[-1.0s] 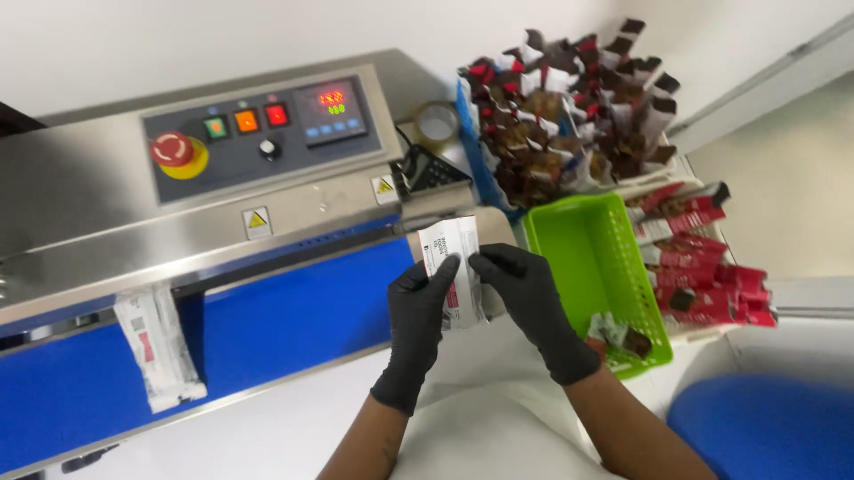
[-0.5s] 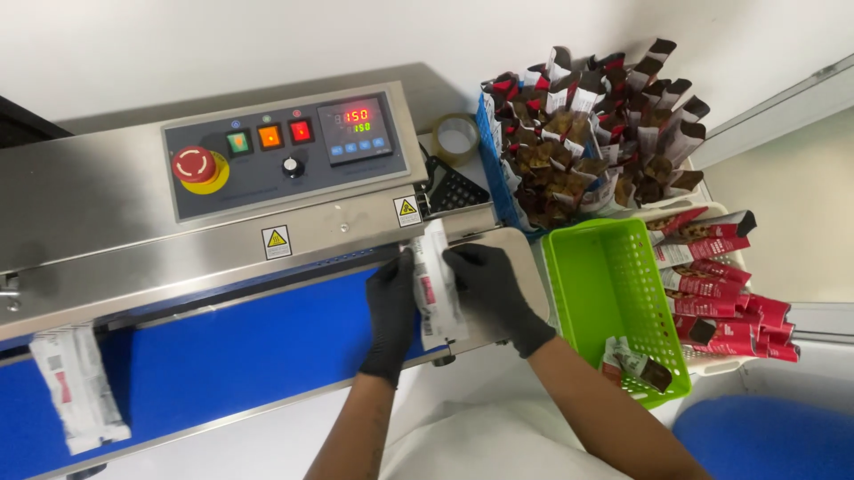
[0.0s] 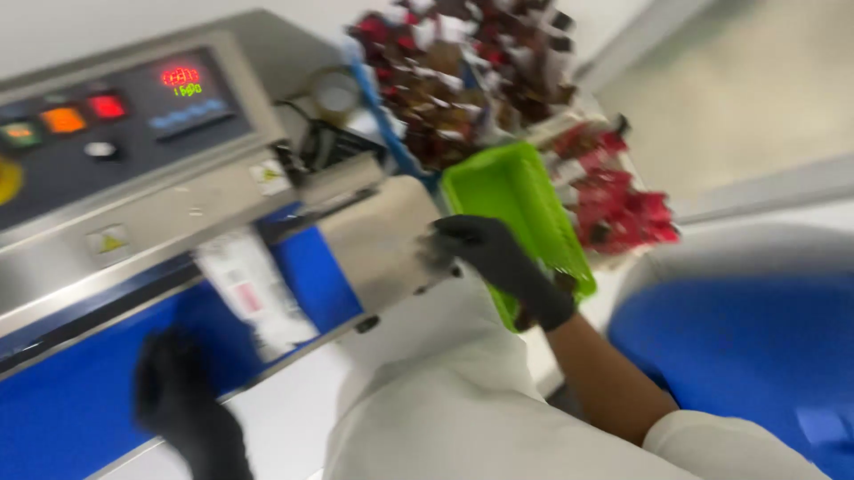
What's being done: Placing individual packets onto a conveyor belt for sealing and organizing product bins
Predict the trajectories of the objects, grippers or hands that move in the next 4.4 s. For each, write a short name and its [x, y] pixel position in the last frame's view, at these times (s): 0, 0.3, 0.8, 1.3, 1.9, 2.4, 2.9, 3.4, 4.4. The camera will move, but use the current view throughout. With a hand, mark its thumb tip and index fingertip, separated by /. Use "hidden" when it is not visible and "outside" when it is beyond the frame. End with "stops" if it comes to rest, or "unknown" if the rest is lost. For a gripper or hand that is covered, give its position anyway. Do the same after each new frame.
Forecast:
white and red snack packet: [554, 283] [557, 284] [445, 305] [366, 280] [296, 241] [222, 327] stops
white and red snack packet: [529, 296] [529, 296] [529, 296] [529, 296] [529, 296] [532, 296] [535, 296] [443, 286] [356, 241]
left hand: [178, 345]/[165, 333] [230, 364]/[216, 351] [466, 299]/[449, 296] [372, 248]/[370, 264] [309, 221]/[315, 231] [185, 330]/[165, 318] [360, 325]/[358, 306] [468, 316]/[454, 304] [327, 210]/[340, 216]
right hand: [441, 245]/[436, 228] [563, 278]/[559, 267] [487, 326]/[491, 247] [390, 320]/[384, 295] [339, 207]/[345, 205] [419, 235]/[413, 224] [542, 304]/[531, 282] [511, 320]/[492, 232] [362, 203]/[363, 202]

